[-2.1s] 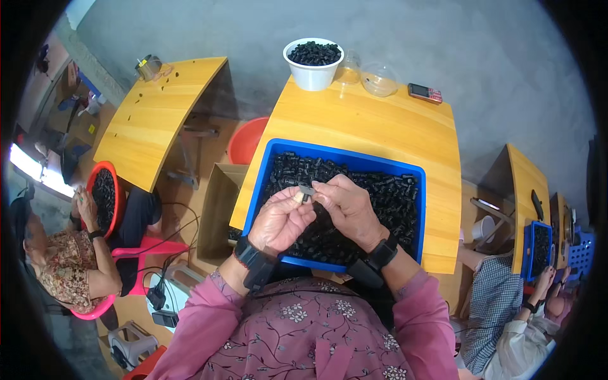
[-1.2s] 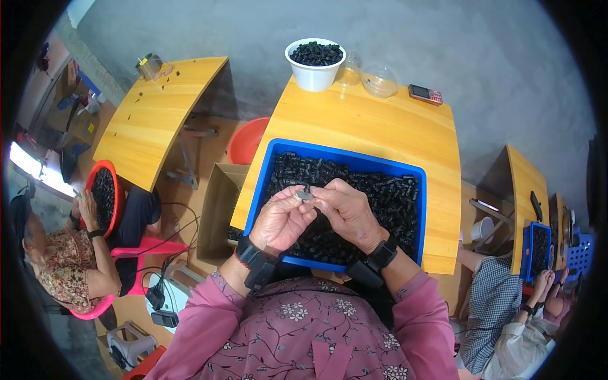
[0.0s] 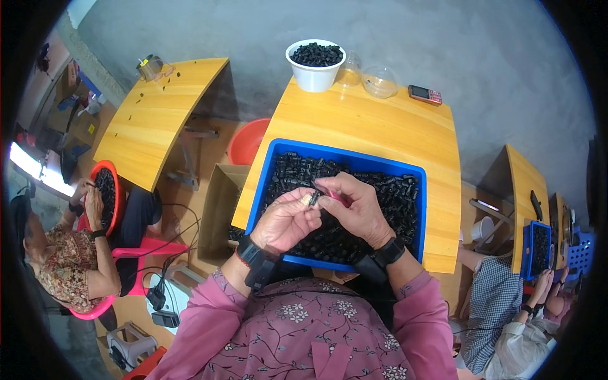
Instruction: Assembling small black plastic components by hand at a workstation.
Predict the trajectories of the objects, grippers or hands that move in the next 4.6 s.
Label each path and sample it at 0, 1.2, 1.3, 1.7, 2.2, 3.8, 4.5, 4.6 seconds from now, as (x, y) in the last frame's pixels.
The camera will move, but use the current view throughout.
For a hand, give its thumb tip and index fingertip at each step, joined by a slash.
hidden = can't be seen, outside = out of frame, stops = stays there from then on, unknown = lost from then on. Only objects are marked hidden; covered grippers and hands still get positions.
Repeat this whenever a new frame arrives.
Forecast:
small pink-handled trimming knife: (329, 192) (343, 187) (345, 184) (319, 197) (326, 193) (340, 186) (333, 193) (333, 192)
small black plastic part: (314, 199) (303, 196) (279, 189) hidden hidden hidden hidden hidden
left hand: (304, 196)/(309, 193) (295, 193)/(297, 194) (269, 190)/(272, 184) (209, 199)/(213, 197) (216, 181)/(216, 172) (313, 197)/(318, 196) stops
right hand: (325, 197)/(323, 184) (329, 186)/(331, 182) (333, 186)/(334, 180) (319, 204)/(319, 193) (323, 199)/(321, 191) (331, 194)/(325, 186) (327, 198)/(325, 189) (328, 198)/(326, 189)

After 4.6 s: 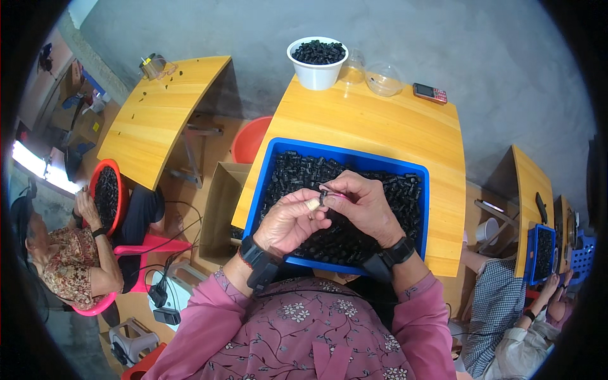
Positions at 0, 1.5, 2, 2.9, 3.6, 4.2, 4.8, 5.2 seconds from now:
small pink-handled trimming knife: (333, 193) (340, 189) (335, 194) (336, 193) (326, 192) (317, 197) (315, 197) (317, 192)
small black plastic part: (322, 199) (325, 199) (323, 202) (324, 200) (316, 191) stops
left hand: (312, 201)/(316, 196) (313, 200)/(317, 198) (313, 201)/(315, 198) (313, 200)/(318, 194) (305, 196)/(313, 187) stops

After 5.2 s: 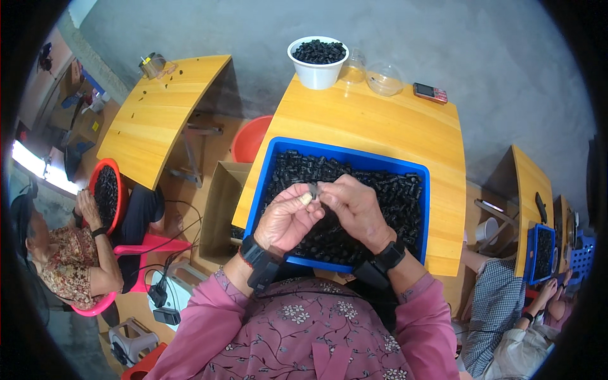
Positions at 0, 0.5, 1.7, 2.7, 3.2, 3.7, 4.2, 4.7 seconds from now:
small pink-handled trimming knife: (317, 191) (316, 196) (319, 207) (343, 192) (342, 191) (336, 193) (341, 190) (333, 193)
left hand: (305, 197)/(310, 187) (304, 193)/(308, 186) (205, 198)/(207, 195) (317, 201)/(315, 196) (311, 197)/(315, 195) (313, 199)/(312, 194) (315, 200)/(317, 195) (309, 197)/(315, 193)
right hand: (327, 198)/(320, 187) (325, 198)/(319, 187) (318, 215)/(319, 209) (329, 199)/(329, 191) (331, 197)/(327, 189) (327, 197)/(324, 189) (330, 194)/(326, 190) (325, 197)/(323, 190)

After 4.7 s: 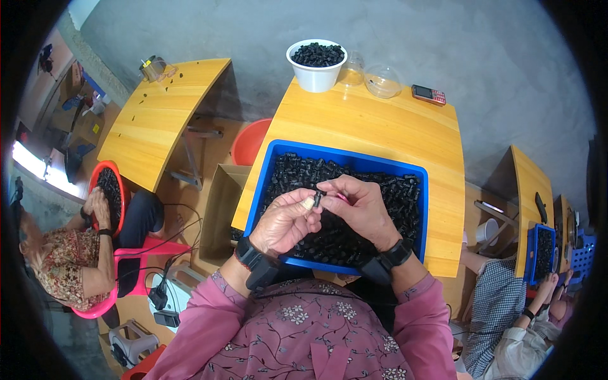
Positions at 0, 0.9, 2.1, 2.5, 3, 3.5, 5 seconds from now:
small pink-handled trimming knife: (333, 195) (314, 199) (314, 196) (311, 200) (329, 187) (334, 190) (338, 188)

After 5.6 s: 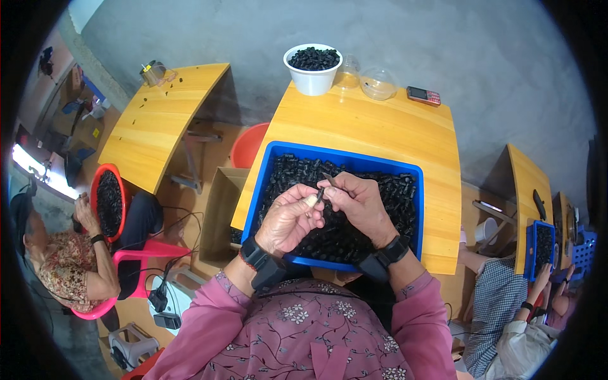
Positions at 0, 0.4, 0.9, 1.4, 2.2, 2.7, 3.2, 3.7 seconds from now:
small pink-handled trimming knife: (335, 184) (338, 183) (330, 192) (322, 193) (312, 196) (311, 197) (315, 192) (323, 221)
small black plastic part: (320, 195) (320, 196) (318, 197) (311, 193) (310, 190) (309, 191) (308, 193) (210, 190)
left hand: (309, 196)/(314, 194) (311, 196)/(317, 196) (311, 198)/(315, 197) (303, 193)/(308, 191) (303, 193)/(304, 191) (302, 194)/(304, 191) (301, 192)/(304, 191) (204, 191)/(207, 188)
right hand: (328, 191)/(324, 189) (328, 192)/(326, 188) (324, 197)/(323, 191) (330, 192)/(325, 187) (321, 200)/(316, 191) (321, 202)/(316, 191) (324, 197)/(321, 188) (319, 231)/(325, 221)

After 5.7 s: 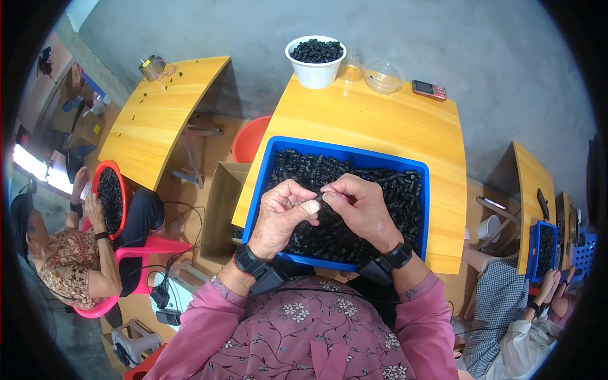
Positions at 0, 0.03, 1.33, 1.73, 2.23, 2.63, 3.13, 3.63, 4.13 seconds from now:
small pink-handled trimming knife: (334, 194) (335, 194) (326, 186) (312, 196) (311, 196) (314, 189) (310, 195) (315, 191) (314, 188)
small black plastic part: (319, 198) (319, 198) (315, 193) (310, 189) (311, 190) (308, 194) (307, 189) (309, 194) (308, 194)
left hand: (313, 203)/(310, 196) (312, 202)/(310, 196) (306, 195)/(313, 193) (301, 192)/(306, 189) stops
right hand: (327, 198)/(328, 194) (328, 198)/(328, 193) (329, 193)/(326, 185) (322, 201)/(318, 189) (322, 201)/(317, 190) (324, 197)/(320, 186) (320, 201)/(315, 189) (325, 197)/(319, 186) (324, 195)/(319, 184)

